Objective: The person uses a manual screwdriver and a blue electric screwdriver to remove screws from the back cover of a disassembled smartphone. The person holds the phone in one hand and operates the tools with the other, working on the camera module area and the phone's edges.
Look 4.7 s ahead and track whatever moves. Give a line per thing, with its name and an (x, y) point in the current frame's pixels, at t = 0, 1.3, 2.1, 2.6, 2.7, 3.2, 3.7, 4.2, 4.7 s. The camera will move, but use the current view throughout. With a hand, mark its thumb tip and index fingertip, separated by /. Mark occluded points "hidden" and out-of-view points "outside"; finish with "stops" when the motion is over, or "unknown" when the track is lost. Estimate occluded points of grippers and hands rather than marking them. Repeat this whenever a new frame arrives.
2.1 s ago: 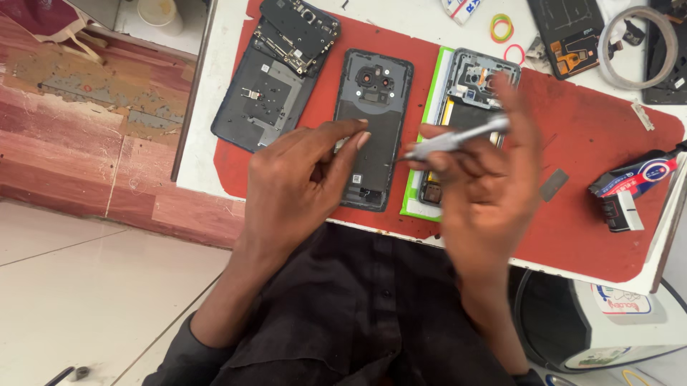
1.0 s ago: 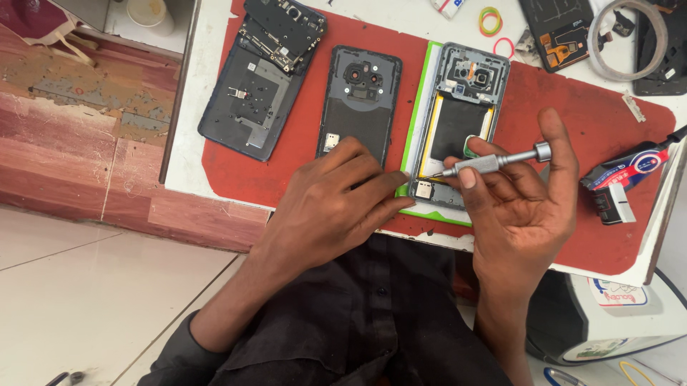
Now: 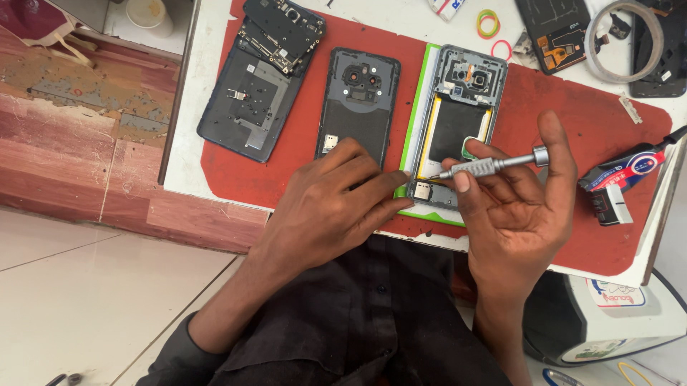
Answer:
silver manual screwdriver: (485, 167) (445, 181) (446, 184) (468, 169) (456, 151) (464, 140) (525, 177) stops
left hand: (407, 207)/(402, 177) (402, 211)/(399, 187) (363, 153)/(354, 142) (337, 131)/(329, 127) (337, 128)/(329, 124) (331, 125)/(331, 121) (429, 211)/(422, 193) (426, 214)/(420, 191) (435, 233)/(445, 205)
right hand: (463, 175)/(545, 127) (466, 191)/(454, 154) (472, 173)/(446, 152) (450, 175)/(503, 125) (439, 162)/(511, 103) (446, 150)/(533, 87) (519, 178)/(574, 134) (513, 181)/(570, 140) (511, 178)/(572, 140)

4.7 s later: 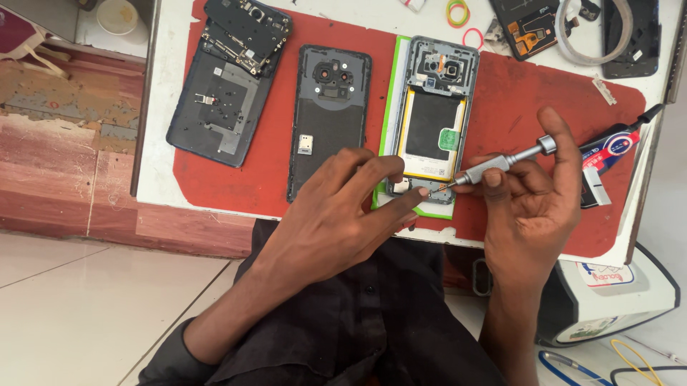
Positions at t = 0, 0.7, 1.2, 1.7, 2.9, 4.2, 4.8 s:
silver manual screwdriver: (498, 165) (500, 171) (500, 184) (496, 180) (496, 180) (475, 208) (478, 206)
left hand: (412, 224)/(420, 196) (407, 217)/(412, 187) (410, 217)/(410, 188) (409, 215)/(408, 187) (408, 213)/(406, 181) (406, 211)/(405, 173) (346, 180)/(295, 119)
right hand: (486, 165)/(545, 122) (484, 170)/(562, 129) (489, 189)/(556, 146) (487, 182)/(553, 140) (474, 189)/(543, 140) (461, 210)/(511, 172) (472, 208)/(511, 179)

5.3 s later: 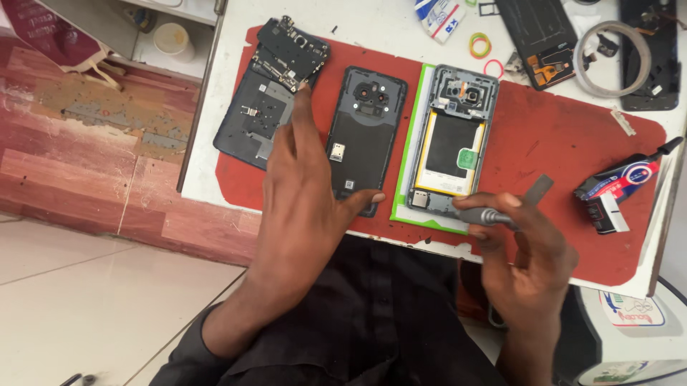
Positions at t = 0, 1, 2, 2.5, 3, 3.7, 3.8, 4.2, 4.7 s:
silver manual screwdriver: (483, 217) (492, 219) (527, 155) (516, 164) stops
black phone back cover with round camera area: (364, 140) (336, 71) (349, 135) (364, 149) (354, 143) (327, 71) (318, 73) (311, 83) (317, 116)
blue electric screwdriver: hidden hidden hidden hidden hidden (412, 297) (406, 300) (399, 291) (403, 281)
left hand: (373, 197)/(302, 97) (332, 123)/(310, 68) (364, 116)/(400, 112) (354, 109)/(425, 118) (339, 104)/(412, 128) (245, 37)/outside (238, 36)/(356, 1) (291, 62)/(343, 66) (317, 121)/(333, 70)
right hand: (473, 223)/(503, 193) (489, 219)/(509, 198) (505, 145)/(524, 98) (500, 146)/(514, 109) (496, 156)/(530, 116) (408, 307)/(384, 258) (390, 308)/(374, 258) (382, 293)/(368, 247) (382, 288)/(374, 242)

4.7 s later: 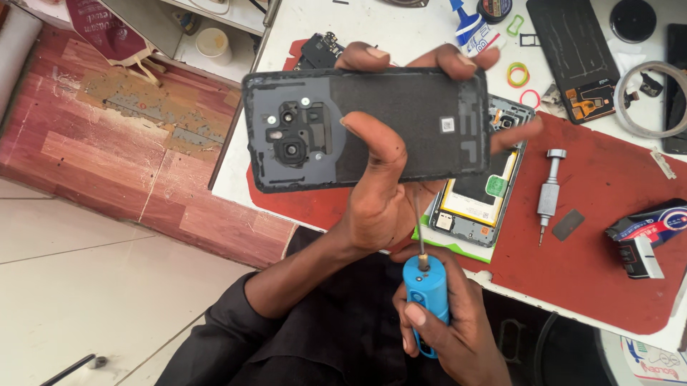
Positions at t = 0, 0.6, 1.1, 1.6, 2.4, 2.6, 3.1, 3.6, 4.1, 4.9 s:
black phone back cover with round camera area: (366, 129) (372, 137) (370, 135) (386, 142) (421, 237) (412, 217) (405, 204) (402, 204) (400, 202) (406, 205)
blue electric screwdriver: (426, 298) (408, 296) (417, 288) (427, 285) (532, 218) (529, 230) (450, 284) (447, 288) (456, 292) (451, 291)
left hand: (372, 132)/(392, 87) (364, 136)/(405, 115) (392, 117)/(406, 101) (453, 138)/(471, 79) (425, 179)/(444, 138) (428, 164)/(464, 150) (450, 193)/(466, 151) stops
right hand: (406, 302)/(399, 257) (389, 298)/(384, 259) (398, 287)/(400, 245) (414, 283)/(415, 245) (471, 204)/(521, 165) (477, 223)/(512, 183) (436, 279)/(434, 238) (434, 284)/(429, 250) (439, 289)/(432, 258) (439, 289)/(433, 247)

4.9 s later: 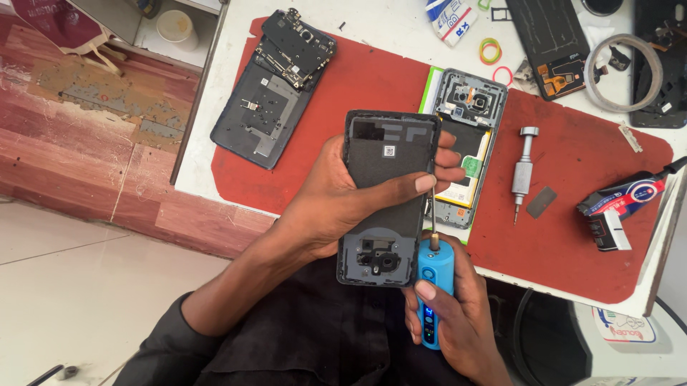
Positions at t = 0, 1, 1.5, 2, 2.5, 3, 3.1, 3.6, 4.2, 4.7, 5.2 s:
black phone back cover with round camera area: (386, 198) (383, 210) (377, 216) (376, 218) (370, 223) (372, 223) (374, 224) (377, 225) (377, 226) (375, 225) (368, 233)
blue electric screwdriver: (435, 282) (435, 282) (435, 284) (435, 282) (445, 282) (444, 282) (445, 282) (444, 278) (449, 275) (453, 279) (460, 277)
left hand: (431, 185)/(445, 143) (425, 192)/(442, 158) (417, 198)/(438, 166) (413, 198)/(437, 164) (408, 201)/(437, 166) (410, 197)/(439, 165) (411, 198)/(441, 165) (415, 196)/(443, 164) (414, 201)/(447, 153) (408, 193)/(439, 167) (407, 197)/(436, 171)
right hand: (423, 282)/(416, 239) (422, 281)/(419, 241) (420, 281)/(417, 242) (420, 278)/(418, 241) (425, 280)/(430, 239) (423, 282)/(430, 243) (423, 280)/(431, 242) (425, 277)/(430, 235) (429, 274)/(437, 229) (432, 277)/(438, 235) (437, 277)/(444, 238)

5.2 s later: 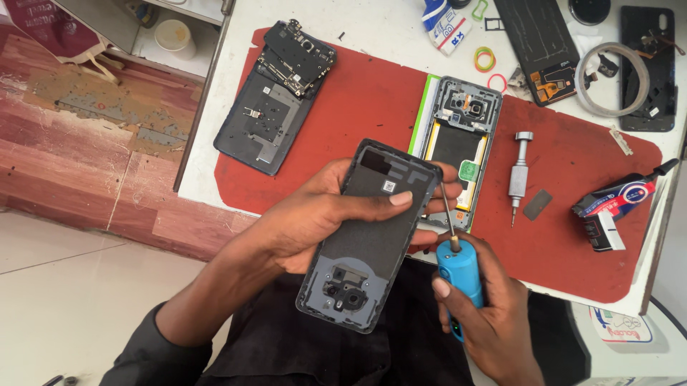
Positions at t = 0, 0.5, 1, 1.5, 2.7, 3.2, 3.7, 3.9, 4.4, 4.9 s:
black phone back cover with round camera area: (368, 236) (369, 240) (369, 236) (357, 255) (327, 233) (337, 90) (350, 87) (350, 86) (362, 93) (340, 83)
blue electric screwdriver: (459, 279) (478, 278) (482, 280) (511, 263) (490, 233) (406, 289) (419, 287) (420, 289) (416, 293) (423, 297)
left hand: (405, 200)/(434, 175) (412, 215)/(441, 199) (409, 212)/(436, 189) (404, 230)/(440, 206) (414, 267)/(405, 108) (385, 81)/(437, 123) (399, 93)/(450, 112) (402, 96)/(449, 115) (414, 106)/(455, 121) (405, 93)/(435, 126)
right hand: (436, 279)/(443, 241) (452, 284)/(464, 238) (455, 286)/(469, 244) (482, 267)/(500, 233) (432, 226)/(485, 185) (386, 289)/(387, 246) (393, 286)/(396, 250) (394, 291)/(396, 254) (390, 293)/(390, 260) (399, 304)/(393, 259)

